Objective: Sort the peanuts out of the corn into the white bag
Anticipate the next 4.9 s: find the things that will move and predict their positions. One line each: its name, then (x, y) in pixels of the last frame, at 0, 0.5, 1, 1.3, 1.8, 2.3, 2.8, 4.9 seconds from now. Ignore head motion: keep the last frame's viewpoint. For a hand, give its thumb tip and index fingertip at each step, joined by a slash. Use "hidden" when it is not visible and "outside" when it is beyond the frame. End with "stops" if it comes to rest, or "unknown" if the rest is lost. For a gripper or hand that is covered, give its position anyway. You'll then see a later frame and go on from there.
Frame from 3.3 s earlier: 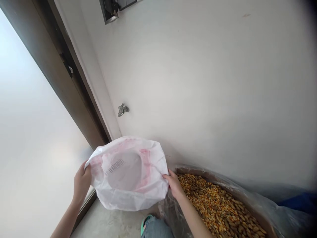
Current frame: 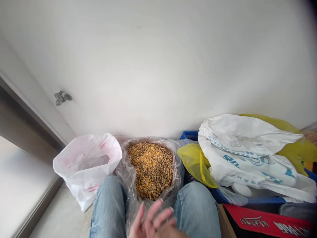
handful of peanuts: hidden hidden (153, 173) (152, 172) (155, 174) (152, 173) (145, 174) (103, 162)
left hand: (141, 202)/(156, 200) (145, 171)/(140, 166) (149, 170)/(152, 168) (144, 168)/(145, 165) (145, 172)/(146, 170) (144, 170)/(147, 168) (143, 169)/(144, 168) (143, 177)/(143, 175)

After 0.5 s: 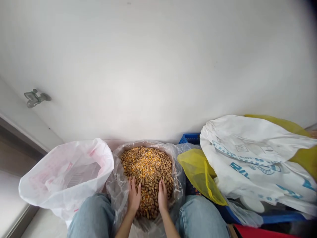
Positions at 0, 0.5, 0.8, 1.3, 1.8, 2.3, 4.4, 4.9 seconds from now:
handful of peanuts: hidden (150, 184) (149, 184) (152, 185) (148, 186) (140, 187) (90, 175) hidden
left hand: (140, 184)/(135, 177) (146, 182)/(149, 178) (139, 180)/(140, 176) (140, 183)/(142, 181) (139, 181)/(142, 178) (138, 181)/(139, 180) (139, 190)/(138, 188) (107, 195)/(112, 197)
right hand: (160, 182)/(161, 179) (155, 181)/(152, 177) (158, 181)/(155, 177) (157, 183)/(156, 179) (156, 179)/(151, 176) (153, 177)/(143, 174) (160, 178)/(158, 178) (149, 190)/(151, 189)

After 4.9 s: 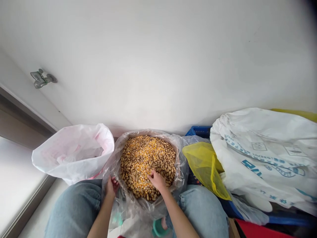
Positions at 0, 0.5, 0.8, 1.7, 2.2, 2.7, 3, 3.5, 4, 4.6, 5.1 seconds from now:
handful of peanuts: hidden (159, 185) (160, 188) (156, 189) (156, 189) (157, 187) (157, 188) (158, 188) (158, 187) (164, 189) (163, 188)
left hand: (110, 176)/(115, 178) (150, 181)/(151, 175) (148, 177)/(148, 175) (148, 180)/(148, 180) (143, 178)/(144, 177) (151, 175)/(150, 175) (151, 176)/(150, 177) (149, 180)/(150, 177) (156, 177)/(158, 180) (152, 183)/(153, 180) (152, 181)/(152, 179)
right hand: (150, 175)/(152, 176) (158, 179)/(158, 180) (166, 184)/(162, 183) (161, 182)/(158, 179) (162, 183)/(159, 179) (163, 183)/(160, 180) (164, 183)/(161, 179) (164, 184)/(162, 180) (164, 183)/(162, 179) (169, 185)/(168, 181) (168, 184)/(167, 181)

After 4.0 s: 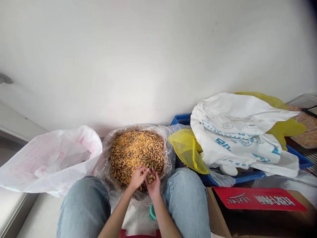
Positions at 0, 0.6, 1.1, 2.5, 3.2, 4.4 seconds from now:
handful of peanuts: (151, 177) (156, 178) (155, 177) (77, 153) (83, 160) hidden
left hand: (146, 169)/(148, 171) (144, 176)/(145, 173) (143, 173)/(143, 171) unknown
right hand: (155, 173)/(153, 170) (159, 174)/(158, 170) (159, 173)/(158, 171) (98, 144)/(98, 142) (146, 180)/(144, 176) (146, 177)/(144, 175)

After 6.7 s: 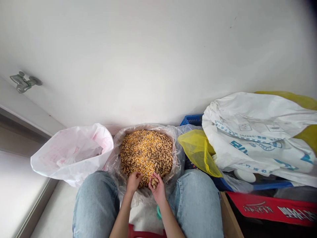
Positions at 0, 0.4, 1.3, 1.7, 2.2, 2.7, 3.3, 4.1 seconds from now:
left hand: (142, 175)/(142, 176) (141, 183)/(142, 184) (139, 183)/(139, 183) (141, 175)/(142, 175) (141, 178)/(141, 177) (134, 169)/(132, 166) (152, 174)/(151, 171) (154, 174)/(154, 174)

